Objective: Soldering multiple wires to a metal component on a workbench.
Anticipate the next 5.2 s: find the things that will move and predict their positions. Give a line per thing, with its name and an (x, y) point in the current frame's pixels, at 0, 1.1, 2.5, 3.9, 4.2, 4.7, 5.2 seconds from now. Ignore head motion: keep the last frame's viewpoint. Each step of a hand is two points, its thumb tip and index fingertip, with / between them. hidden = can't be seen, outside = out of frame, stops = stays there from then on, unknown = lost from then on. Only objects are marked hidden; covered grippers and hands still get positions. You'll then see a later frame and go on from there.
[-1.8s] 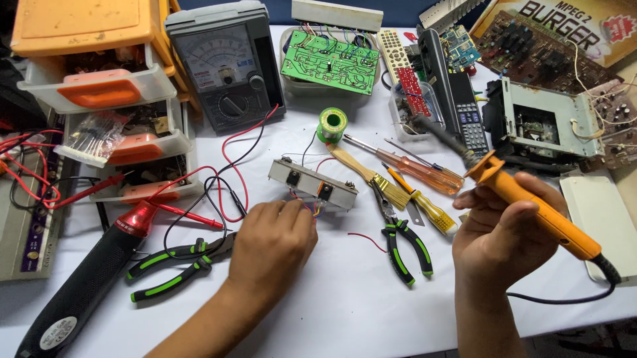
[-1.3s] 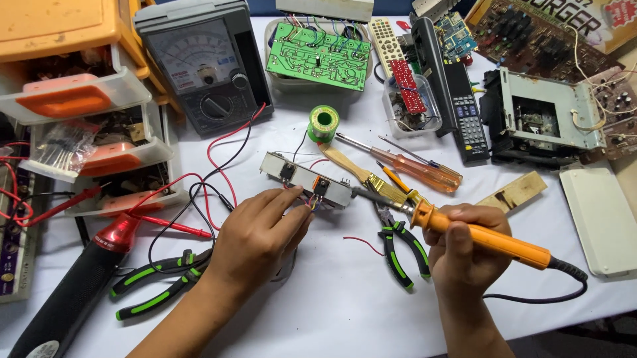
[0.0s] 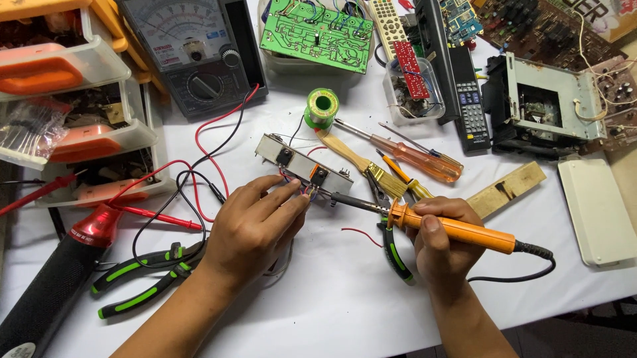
right hand: (435, 217)/(429, 214) (433, 217)/(426, 215) (433, 220)/(426, 217) (422, 219)/(415, 214) stops

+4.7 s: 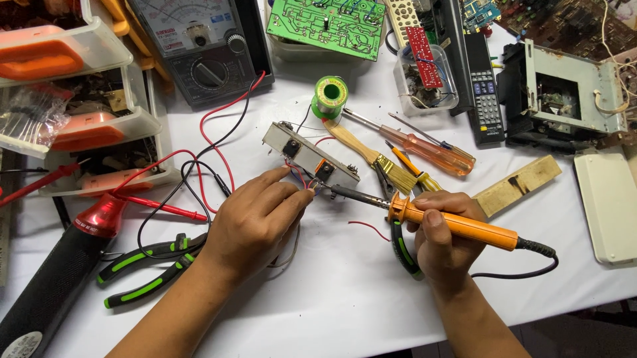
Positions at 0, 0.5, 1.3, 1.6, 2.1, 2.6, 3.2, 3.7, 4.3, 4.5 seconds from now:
right hand: (435, 214)/(430, 211) (434, 215)/(428, 211) (434, 217)/(425, 214) (432, 216)/(424, 213) (432, 217)/(423, 215) (426, 224)/(420, 220) (429, 224)/(423, 221) stops

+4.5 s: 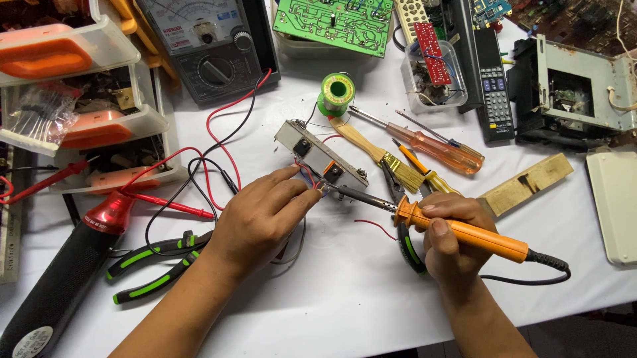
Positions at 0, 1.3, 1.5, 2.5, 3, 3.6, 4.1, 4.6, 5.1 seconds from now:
orange soldering iron: (428, 221) (427, 226) (427, 226) (429, 227) (429, 227) (430, 228) (432, 232) (435, 252) (431, 245)
left hand: (309, 194)/(318, 191) (314, 192)/(319, 192) (314, 192)/(319, 192) (311, 195)/(318, 195) (311, 196)/(318, 196) (310, 197)/(318, 194) (308, 202)/(311, 203) (296, 206)/(300, 201) (299, 210)/(304, 204)
right hand: (438, 220)/(434, 218) (438, 226)/(431, 221) (436, 226)/(430, 222) (438, 229)/(431, 223) (437, 227)/(430, 223) (440, 229)/(434, 223) (438, 235)/(433, 231) (445, 256)/(437, 248) (444, 248)/(436, 239)

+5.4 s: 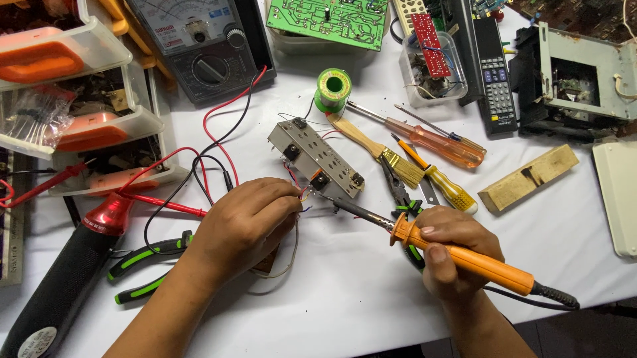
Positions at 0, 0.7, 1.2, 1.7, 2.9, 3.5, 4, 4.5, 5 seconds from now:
orange soldering iron: (424, 240) (408, 242) (404, 245) (405, 245) (483, 240) (494, 238) (489, 238) (480, 240) (438, 258)
small brown circuit board with wires: (265, 262) (265, 255) (267, 253) (267, 253) (252, 253) stops
green spool of solder wire: (332, 91) (332, 91) (332, 91) (332, 91) (332, 91) (332, 91) (323, 92) (283, 100) (283, 98)
left hand: (294, 207)/(296, 206) (299, 213)/(296, 209) (299, 211)/(297, 208) (296, 210)/(297, 207) (163, 188)/(170, 162) (275, 120)/(285, 124) (224, 15)/(231, 16) (247, 102)/(248, 96) (278, 194)/(278, 191)
right hand: (436, 243)/(428, 233) (411, 246)/(406, 236) (408, 249)/(403, 240) (409, 252)/(404, 241) (494, 240)/(492, 230) (503, 240)/(501, 230) (497, 239)/(496, 229) (491, 246)/(488, 236) (448, 262)/(443, 251)

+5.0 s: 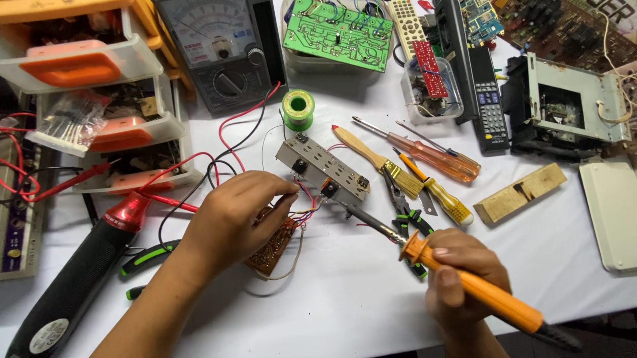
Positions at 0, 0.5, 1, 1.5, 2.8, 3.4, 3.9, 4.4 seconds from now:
orange soldering iron: (438, 262) (441, 259) (438, 259) (430, 259) (413, 252) stops
left hand: (291, 197)/(292, 194) (294, 193)/(291, 193) (302, 198)/(300, 181) (280, 199)/(289, 191) (300, 202)/(302, 199) stops
right hand: (447, 265)/(442, 255) (450, 264)/(445, 254) (445, 261)/(440, 253) (437, 262)/(431, 253) (416, 254)/(412, 246) stops

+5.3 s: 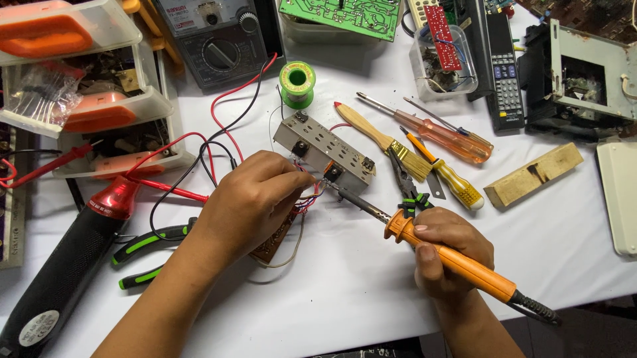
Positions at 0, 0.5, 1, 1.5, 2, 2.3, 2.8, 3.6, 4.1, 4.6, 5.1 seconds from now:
orange soldering iron: (422, 240) (421, 240) (422, 239) (421, 239) (419, 239) (419, 239) (420, 240) (421, 240) (472, 238) (593, 136) (529, 139)
left hand: (301, 185)/(309, 182) (299, 184)/(311, 181) (281, 178)/(299, 170) (319, 217)/(304, 190) (309, 202)/(297, 201) stops
right hand: (427, 240)/(422, 233) (426, 241)/(422, 233) (426, 242)/(422, 234) (426, 242)/(421, 233) (424, 241)/(420, 233) (424, 242)/(419, 233) (424, 242)/(421, 234) (424, 242)/(420, 234) (480, 240)/(473, 231) (605, 131)/(601, 118) (532, 129)/(530, 128)

